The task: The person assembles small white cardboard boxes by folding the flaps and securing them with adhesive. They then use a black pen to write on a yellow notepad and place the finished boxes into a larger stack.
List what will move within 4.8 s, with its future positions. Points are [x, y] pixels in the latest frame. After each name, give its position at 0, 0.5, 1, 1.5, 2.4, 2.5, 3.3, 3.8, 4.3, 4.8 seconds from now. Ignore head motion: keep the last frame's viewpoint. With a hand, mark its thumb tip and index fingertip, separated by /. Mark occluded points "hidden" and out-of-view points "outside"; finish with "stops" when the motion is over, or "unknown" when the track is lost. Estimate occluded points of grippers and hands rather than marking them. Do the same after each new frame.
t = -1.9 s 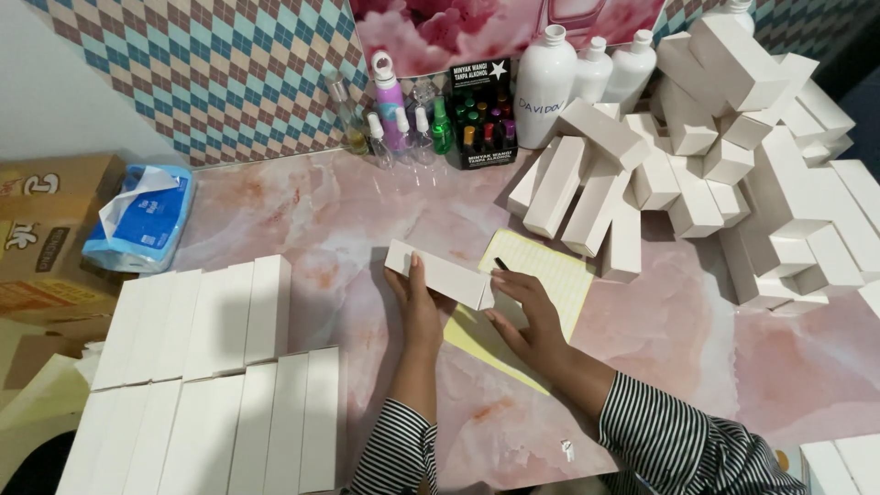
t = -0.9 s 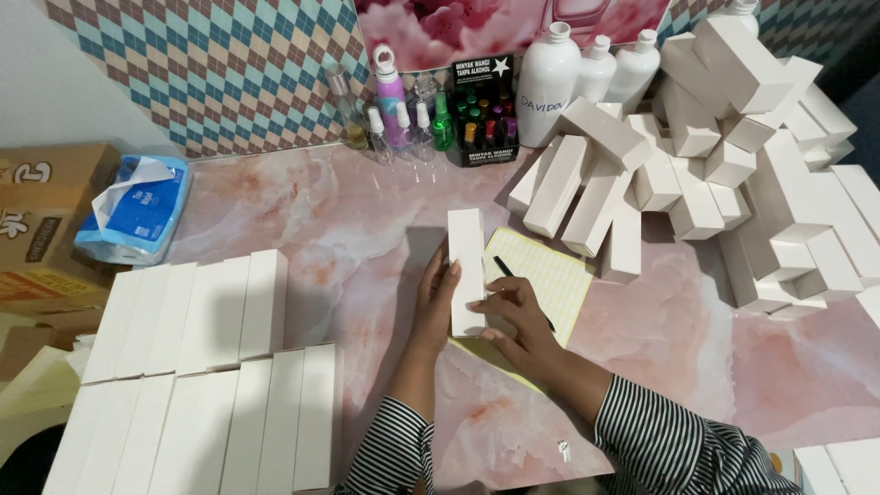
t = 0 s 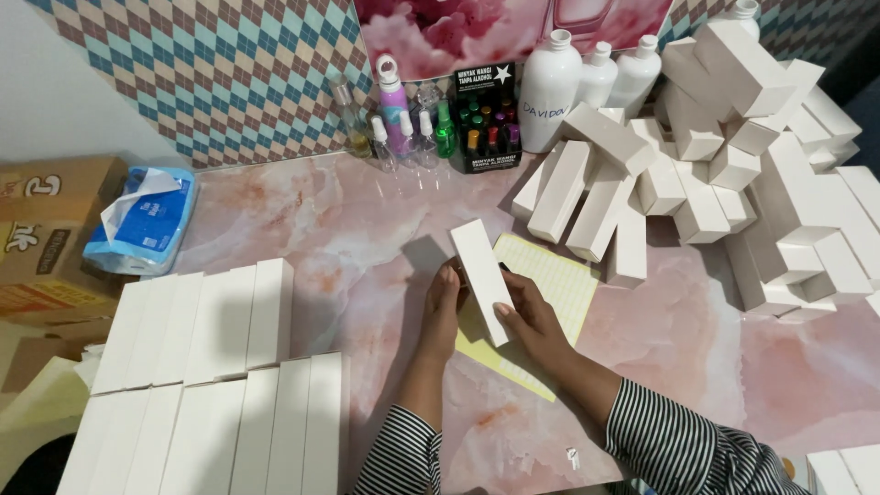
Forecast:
small white cardboard box: [483, 282] [480, 291] [478, 292] [487, 283] [483, 278] [489, 283] [525, 288] [524, 293] [520, 276] [480, 283]
left hand: [450, 271]/[463, 251] [479, 276]/[472, 250] [470, 273]/[474, 255] [474, 277]/[480, 257] [505, 300]/[495, 272] [508, 298]/[483, 259] [525, 310]/[509, 262] [505, 293]/[514, 271] [517, 301]/[491, 249] [498, 284]/[460, 242]
right hand: [500, 306]/[496, 274] [490, 315]/[500, 262] [501, 308]/[498, 270] [509, 294]/[492, 268] [512, 304]/[513, 269] [516, 303]/[524, 265] [558, 268]/[571, 229] [543, 282]/[578, 227] [522, 294]/[559, 233] [491, 323]/[492, 264]

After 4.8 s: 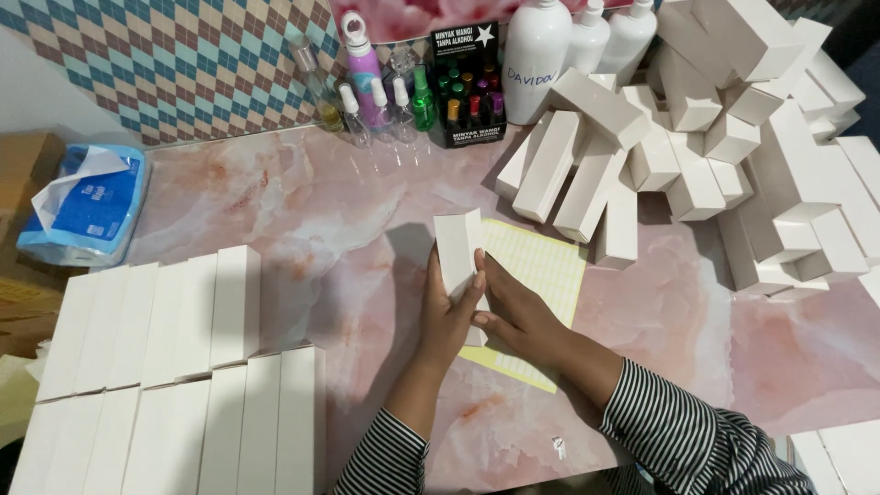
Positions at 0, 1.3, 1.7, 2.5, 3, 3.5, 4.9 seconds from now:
small white cardboard box: [462, 272] [487, 281] [516, 302] [470, 301] [468, 302] [469, 303] [442, 288]
left hand: [482, 273]/[440, 228] [491, 287]/[481, 243] [508, 299]/[504, 252] [454, 270]/[473, 254] [448, 268]/[476, 262] [451, 266]/[460, 239] [414, 252]/[433, 241]
right hand: [474, 314]/[475, 251] [501, 304]/[484, 261] [546, 267]/[549, 215] [469, 325]/[453, 277] [462, 324]/[445, 274] [475, 331]/[463, 274] [465, 329]/[442, 297]

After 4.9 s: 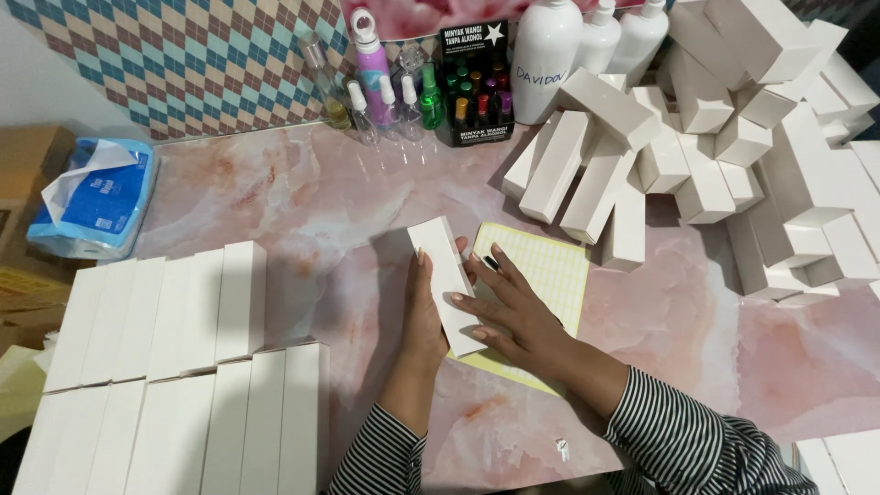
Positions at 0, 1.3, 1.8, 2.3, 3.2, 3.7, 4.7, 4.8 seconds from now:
small white cardboard box: [448, 286] [411, 265] [423, 263] [425, 262] [432, 259] stops
black pen: [492, 264] [509, 277] [511, 268] [518, 272] [529, 308] stops
left hand: [420, 250]/[439, 239] [386, 240]/[427, 237] [397, 241]/[443, 241] [399, 237]/[439, 236] [409, 234]/[442, 229] stops
right hand: [470, 327]/[448, 295] [522, 295]/[517, 258] [532, 268]/[524, 246] [530, 287]/[529, 266] [470, 322]/[491, 321] [486, 319]/[501, 322] [483, 311]/[499, 319] [485, 310]/[501, 318]

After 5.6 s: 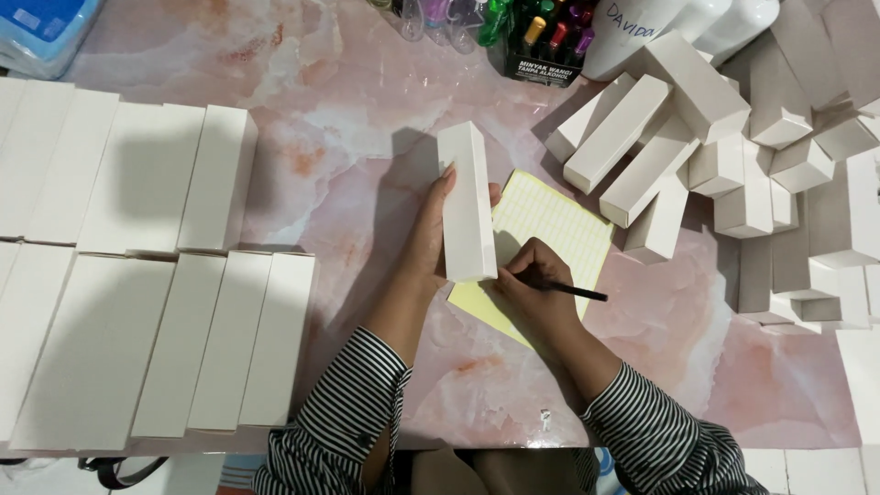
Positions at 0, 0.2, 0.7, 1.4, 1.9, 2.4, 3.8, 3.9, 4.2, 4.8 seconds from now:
small white cardboard box: [467, 202] [468, 202] [469, 203] [469, 203] [470, 203] [467, 204] [502, 201] [520, 217] [529, 219] [532, 225]
black pen: [555, 286] [550, 278] [550, 278] [552, 278] [553, 277] [550, 234] [691, 243] stops
small white label sticker: hidden hidden hidden hidden hidden hidden [563, 246] [589, 250] [567, 256] [566, 257]
left hand: [455, 166]/[483, 174] [456, 170]/[480, 175] [459, 173]/[474, 171] [460, 172]/[476, 170] [461, 171]/[479, 173] [457, 165]/[485, 175] [505, 209]/[486, 169] [514, 226]/[519, 191] [521, 228]/[538, 204] [519, 233]/[545, 208]
right hand: [492, 268]/[512, 275] [493, 268]/[515, 280] [497, 267]/[516, 278] [500, 264]/[519, 277] [504, 261]/[520, 273] [536, 254]/[548, 230] [572, 252]/[579, 247] [591, 254]/[599, 253] [574, 262]/[582, 259] [565, 257]/[581, 253]

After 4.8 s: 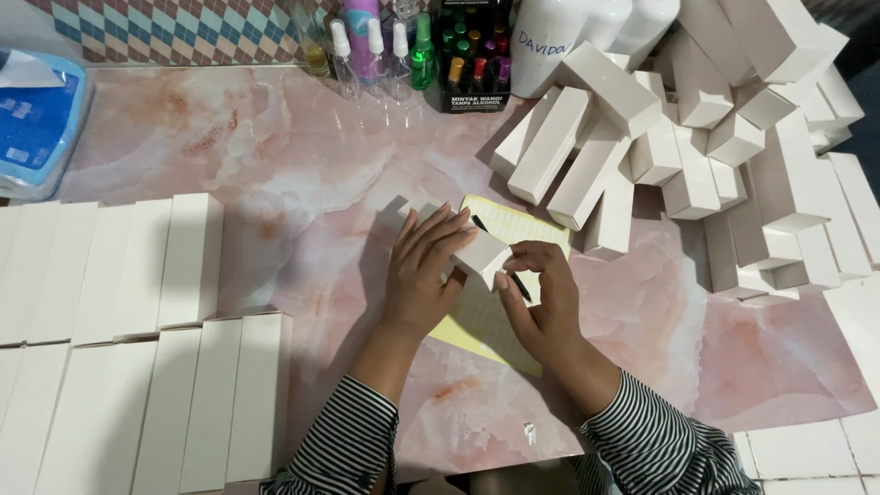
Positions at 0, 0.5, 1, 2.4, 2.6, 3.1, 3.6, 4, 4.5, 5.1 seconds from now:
small white cardboard box: [467, 247] [466, 247] [433, 247] [470, 265] [492, 282] [497, 297] [458, 249] [491, 268] [479, 267] [450, 231]
left hand: [464, 256]/[476, 230] [465, 259]/[481, 232] [406, 223]/[408, 209] [444, 240]/[467, 233] [501, 324]/[503, 257] [503, 310]/[510, 255] [445, 226]/[469, 224] [497, 301]/[495, 257] [478, 269]/[477, 239] [445, 250]/[454, 209]
right hand: [502, 273]/[515, 267] [508, 270]/[540, 262] [450, 312]/[434, 268] [468, 301]/[491, 229] [496, 269]/[540, 199] [521, 258]/[524, 228] [441, 321]/[435, 260] [504, 267]/[559, 199] [526, 295]/[507, 256] [485, 282]/[485, 259]

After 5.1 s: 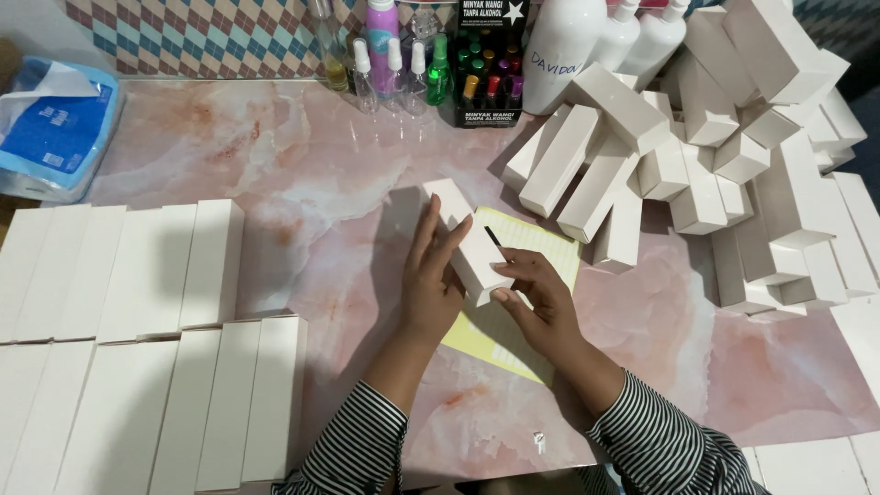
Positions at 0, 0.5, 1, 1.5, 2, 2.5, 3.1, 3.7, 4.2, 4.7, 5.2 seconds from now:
small white cardboard box: [465, 241] [478, 211] [473, 203] [450, 194] [306, 192] [271, 223] [256, 236] [254, 245] stops
left hand: [458, 260]/[469, 220] [471, 255]/[469, 224] [458, 249]/[455, 220] [438, 253]/[436, 225] [313, 241]/[289, 209] [276, 255]/[263, 255] [253, 285]/[244, 288] [306, 305]/[306, 263] [503, 338]/[501, 291] [520, 352]/[517, 308] [754, 278]/[763, 231]
right hand: [497, 291]/[497, 268] [488, 295]/[484, 265] [466, 310]/[466, 267] [436, 303]/[449, 251] [311, 281]/[299, 253] [195, 316]/[208, 322] [210, 303]/[233, 312] [310, 302]/[297, 304] [477, 356]/[483, 332] [548, 379]/[525, 349] [726, 279]/[707, 250]

